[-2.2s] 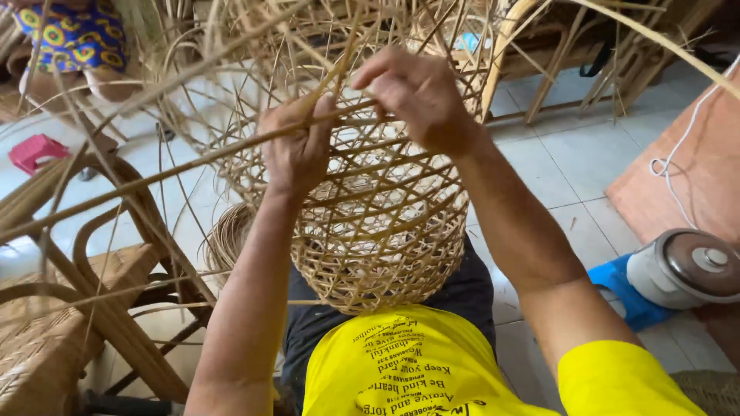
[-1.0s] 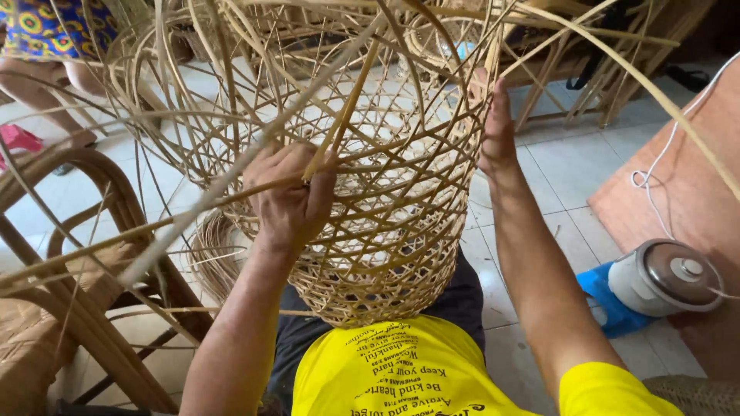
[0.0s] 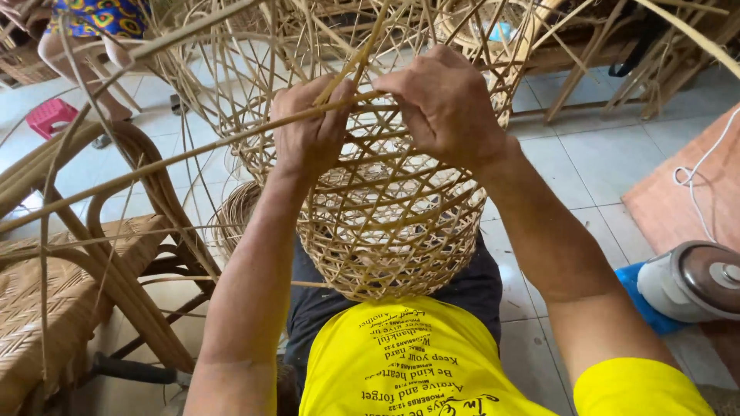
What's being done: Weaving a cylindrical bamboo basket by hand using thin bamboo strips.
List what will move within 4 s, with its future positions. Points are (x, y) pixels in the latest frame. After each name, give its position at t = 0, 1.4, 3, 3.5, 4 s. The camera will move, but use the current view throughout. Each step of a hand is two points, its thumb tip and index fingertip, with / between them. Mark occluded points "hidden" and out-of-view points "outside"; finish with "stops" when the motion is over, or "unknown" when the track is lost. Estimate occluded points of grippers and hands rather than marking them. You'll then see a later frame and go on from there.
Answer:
open-weave cylindrical bamboo basket: (387, 185) (393, 178) (392, 180) (392, 178) (394, 152)
long thin bamboo weaving strip: (185, 155) (365, 10) (204, 10) (207, 26) (230, 7)
left hand: (344, 86)/(341, 120) outside/(386, 19) unknown
right hand: (397, 90)/(375, 85) (388, 72)/(375, 73) (378, 61)/(358, 60) (376, 50)/(357, 58) (380, 36)/(366, 35)

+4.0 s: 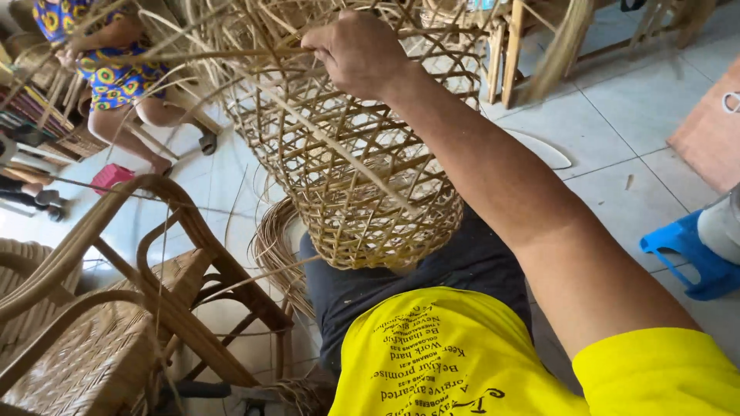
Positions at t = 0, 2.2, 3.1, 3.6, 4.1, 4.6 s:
open-weave cylindrical bamboo basket: (364, 150) (350, 189) (345, 206) (344, 205) (356, 201) (354, 206)
long thin bamboo weaving strip: (173, 57) (98, 92) (73, 109) (57, 114) (99, 140) (114, 134)
right hand: (319, 44)/(307, 47) (330, 57)/(308, 58) (328, 68)/(314, 72) (324, 79)/(301, 74) (324, 80)/(300, 74) (350, 64)/(339, 73)

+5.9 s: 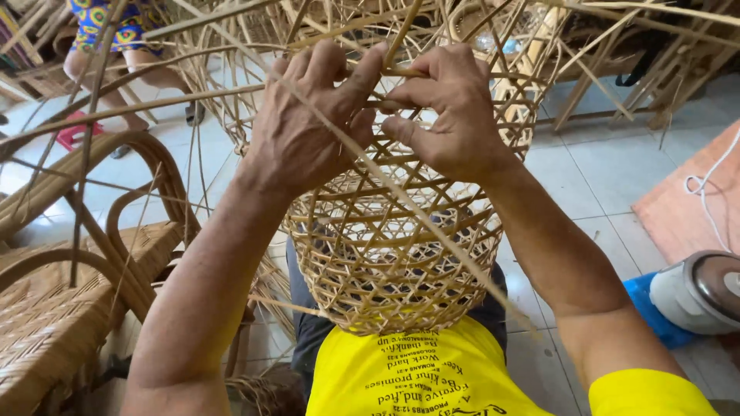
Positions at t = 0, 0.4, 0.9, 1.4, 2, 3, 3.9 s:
open-weave cylindrical bamboo basket: (393, 208) (400, 197) (400, 185) (393, 200) (391, 202) (404, 194) (398, 197)
long thin bamboo weaving strip: (173, 101) (182, 104) (186, 128) (185, 118) (199, 116) (196, 132) (192, 123)
left hand: (385, 92)/(385, 48) (359, 86)/(368, 56) (385, 102)/(389, 65) (371, 114)/(388, 85) (392, 114)/(391, 97) (395, 118)/(395, 102) (387, 91)/(376, 111)
right hand: (387, 119)/(388, 108) (494, 151)/(511, 120) (519, 164)/(521, 129) (420, 112)/(409, 83) (446, 111)/(439, 110) (428, 80)/(416, 59) (479, 13)/(467, 1)

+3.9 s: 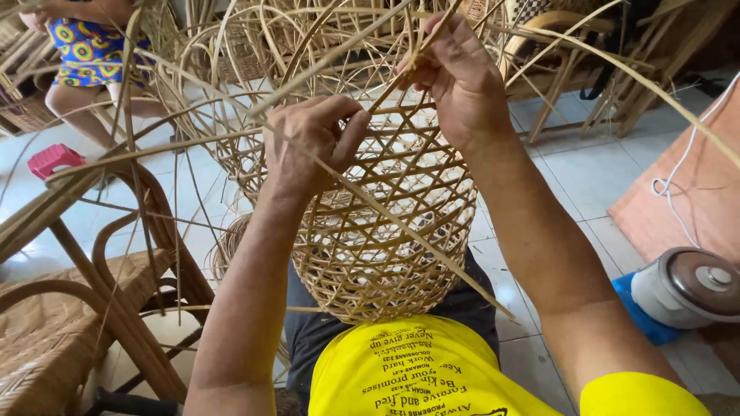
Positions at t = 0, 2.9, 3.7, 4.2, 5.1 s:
long thin bamboo weaving strip: (185, 143) (159, 139) (194, 133) (201, 139) (201, 153)
left hand: (362, 107)/(354, 125) (337, 84)/(332, 103) (359, 99)/(351, 119) (362, 108)/(348, 127) (366, 128)/(363, 126)
right hand: (436, 36)/(426, 27) (383, 48)/(390, 35) (401, 70)/(421, 18) (399, 100)/(371, 69) (404, 122)/(391, 90)

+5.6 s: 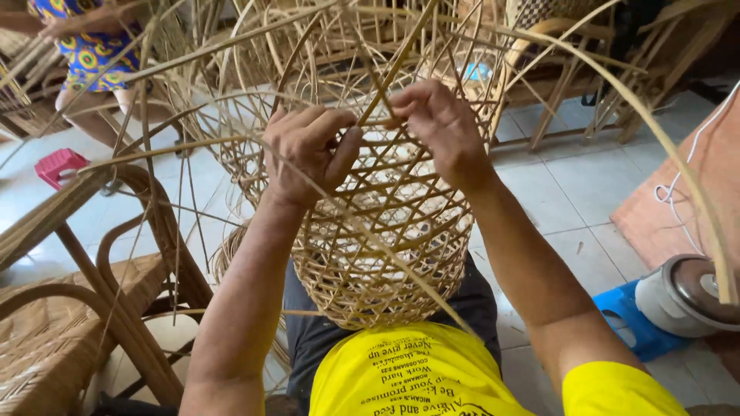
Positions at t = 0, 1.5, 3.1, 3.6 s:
open-weave cylindrical bamboo basket: (379, 208) (366, 215) (368, 186) (373, 190)
long thin bamboo weaving strip: (185, 146) (185, 127) (167, 99) (183, 103)
left hand: (353, 120)/(352, 125) (365, 121)/(360, 132) (334, 63)/(323, 81) (338, 56)/(323, 83)
right hand: (417, 115)/(401, 108) (408, 141)/(421, 84) (450, 321)/(454, 275) (458, 327)/(459, 279)

